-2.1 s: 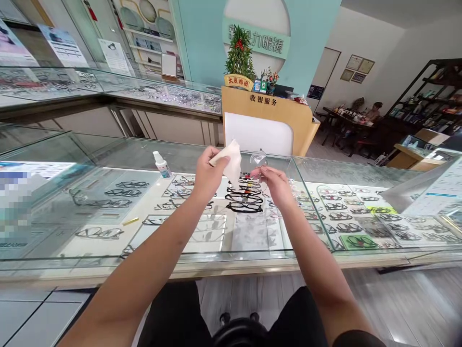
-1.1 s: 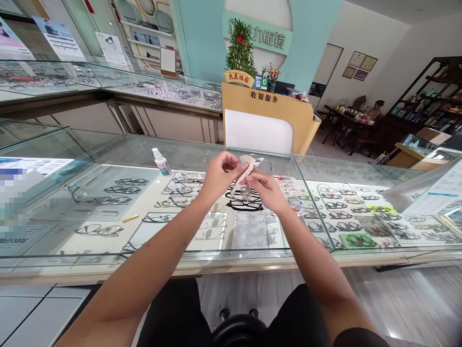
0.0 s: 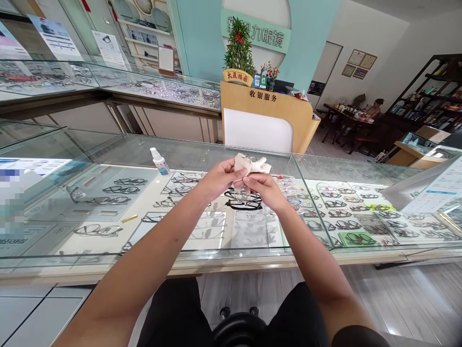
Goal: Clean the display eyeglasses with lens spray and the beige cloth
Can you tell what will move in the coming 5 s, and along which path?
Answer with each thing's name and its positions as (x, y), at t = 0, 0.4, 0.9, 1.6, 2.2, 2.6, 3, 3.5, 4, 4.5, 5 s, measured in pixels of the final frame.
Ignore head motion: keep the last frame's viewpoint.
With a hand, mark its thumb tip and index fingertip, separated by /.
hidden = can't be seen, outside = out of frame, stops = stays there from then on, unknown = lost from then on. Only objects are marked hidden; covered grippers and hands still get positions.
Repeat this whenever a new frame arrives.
beige cleaning cloth: (250, 165) (250, 168) (249, 161) (248, 168) (248, 163) (243, 163) (248, 175) (248, 180) stops
thin metal-rimmed eyeglasses: (247, 173) (246, 171) (246, 170) (244, 170) (246, 170) (243, 171) (265, 159) (255, 159) (257, 160) (258, 161) (254, 156)
left hand: (251, 170)/(246, 174) (250, 165)/(244, 171) (252, 171)/(245, 169) (250, 164)/(244, 172) (251, 167)/(248, 166) (231, 148)/(237, 166) (243, 157)/(245, 174) (255, 169)/(251, 181) (261, 183)/(261, 176) (255, 171)/(255, 176) (252, 168)/(253, 171)
right hand: (243, 178)/(237, 189) (240, 181)/(233, 194) (249, 171)/(242, 185) (243, 178)/(238, 192) (249, 172)/(243, 183) (245, 174)/(239, 183) (266, 162)/(256, 167) (257, 165)/(247, 168) (261, 162)/(250, 166) (258, 166)/(251, 168) (255, 168)/(248, 160)

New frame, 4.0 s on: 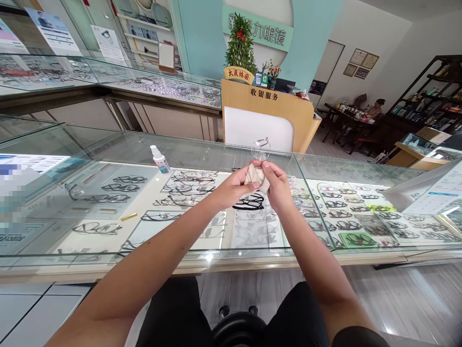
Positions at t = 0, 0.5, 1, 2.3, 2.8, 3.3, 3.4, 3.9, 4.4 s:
beige cleaning cloth: (255, 177) (252, 180) (252, 178) (251, 183) (254, 181) (246, 161) (248, 160) (252, 169) (256, 178)
thin metal-rimmed eyeglasses: (260, 159) (261, 160) (257, 155) (261, 161) (263, 160) (252, 161) (251, 166) (250, 168) (260, 158)
left hand: (264, 183)/(263, 175) (258, 170)/(258, 175) (255, 168)/(255, 170) (262, 175)/(260, 169) (255, 165)/(258, 172) (243, 155)/(249, 162) (251, 162)/(252, 162) unknown
right hand: (264, 162)/(252, 165) (261, 165)/(254, 167) (258, 168)/(250, 159) (260, 165)/(257, 169) (262, 165)/(260, 168) (256, 168)/(252, 174) (253, 171)/(250, 177) (250, 172)/(247, 178) (262, 164)/(257, 168)

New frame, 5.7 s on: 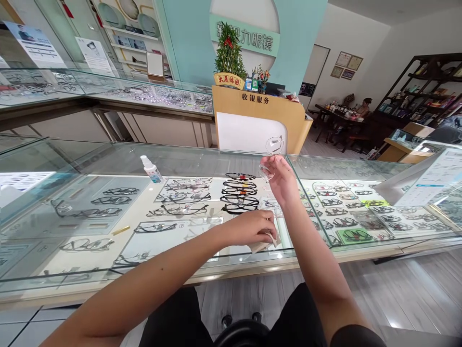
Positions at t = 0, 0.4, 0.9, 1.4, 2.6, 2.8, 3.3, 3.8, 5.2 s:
thin metal-rimmed eyeglasses: (271, 156) (263, 161) (247, 170) (243, 162) (246, 154) (247, 154) (244, 158) stops
left hand: (272, 241)/(273, 243) (252, 184)/(252, 198) (251, 179)/(245, 155) (239, 167)/(223, 150) (234, 162)/(223, 150) (234, 162)/(225, 152) (235, 162)/(222, 154) (239, 167)/(222, 155) (238, 168)/(222, 151)
right hand: (276, 157)/(273, 163) (268, 163)/(268, 170) (256, 173)/(256, 181) (258, 171)/(265, 159) (261, 166)/(267, 154) (262, 165)/(267, 153) (263, 165)/(267, 155) (259, 167)/(265, 156) (259, 168)/(264, 154)

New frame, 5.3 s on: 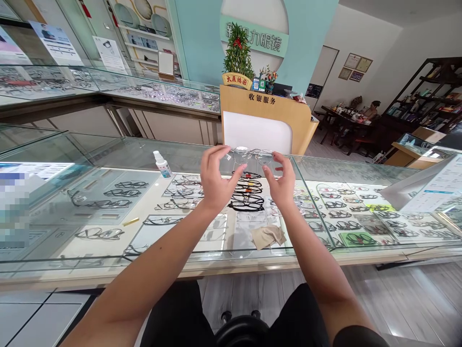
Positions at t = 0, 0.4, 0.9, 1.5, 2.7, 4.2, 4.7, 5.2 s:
thin metal-rimmed eyeglasses: (249, 155) (251, 155) (250, 157) (249, 157) (252, 161) (250, 164) (245, 163) (219, 157)
left hand: (245, 165)/(231, 149) (243, 164)/(229, 148) (244, 162)/(227, 149) (246, 164)/(229, 149) (245, 164)/(235, 148) (256, 173)/(254, 173) (248, 169)/(245, 172) (208, 156)/(208, 159)
right hand: (265, 166)/(272, 153) (264, 167)/(271, 154) (264, 167)/(273, 154) (277, 160)/(272, 155) (276, 160)/(269, 159) (257, 172)/(252, 172) (260, 173)/(262, 184) (268, 170)/(281, 182)

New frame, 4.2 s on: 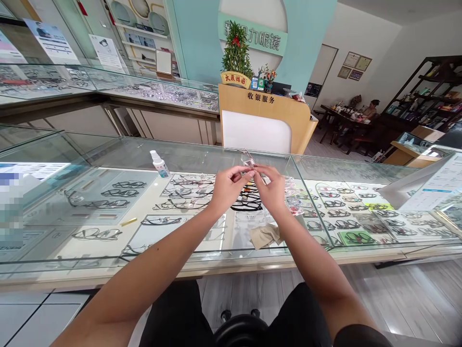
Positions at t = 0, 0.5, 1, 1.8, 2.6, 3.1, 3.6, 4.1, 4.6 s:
thin metal-rimmed eyeglasses: (248, 164) (243, 162) (216, 157) hidden (199, 173) stops
white display drawer with wooden front: hidden hidden hidden hidden (234, 274) (230, 289) (237, 302) (237, 323) (235, 321)
clear pink eyeglasses: hidden hidden hidden hidden (280, 178) (280, 178) (280, 178) (282, 179) (287, 293)
left hand: (254, 172)/(252, 173) (246, 168)/(243, 171) (206, 155)/(206, 158) (221, 174)/(223, 169) (226, 269)/(223, 271) (230, 316)/(229, 316) (189, 285)/(183, 250) (174, 337)/(176, 287) (178, 338)/(182, 280)
right hand: (255, 172)/(250, 172) (258, 172)/(260, 183) (266, 169)/(280, 182) (267, 170)/(280, 181) (326, 229)/(324, 218) (315, 201)/(311, 199) (282, 184)/(280, 183) (283, 185)/(282, 184) (299, 278)/(291, 282)

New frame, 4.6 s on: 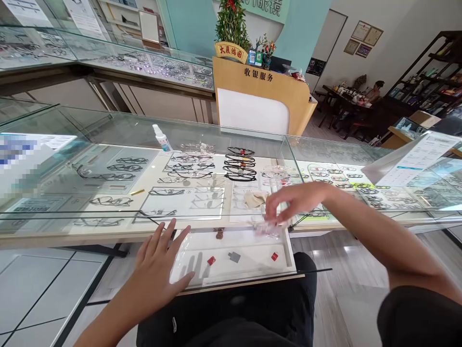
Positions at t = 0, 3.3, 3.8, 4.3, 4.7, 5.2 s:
clear pink eyeglasses: (269, 228) hidden (275, 182) hidden hidden hidden

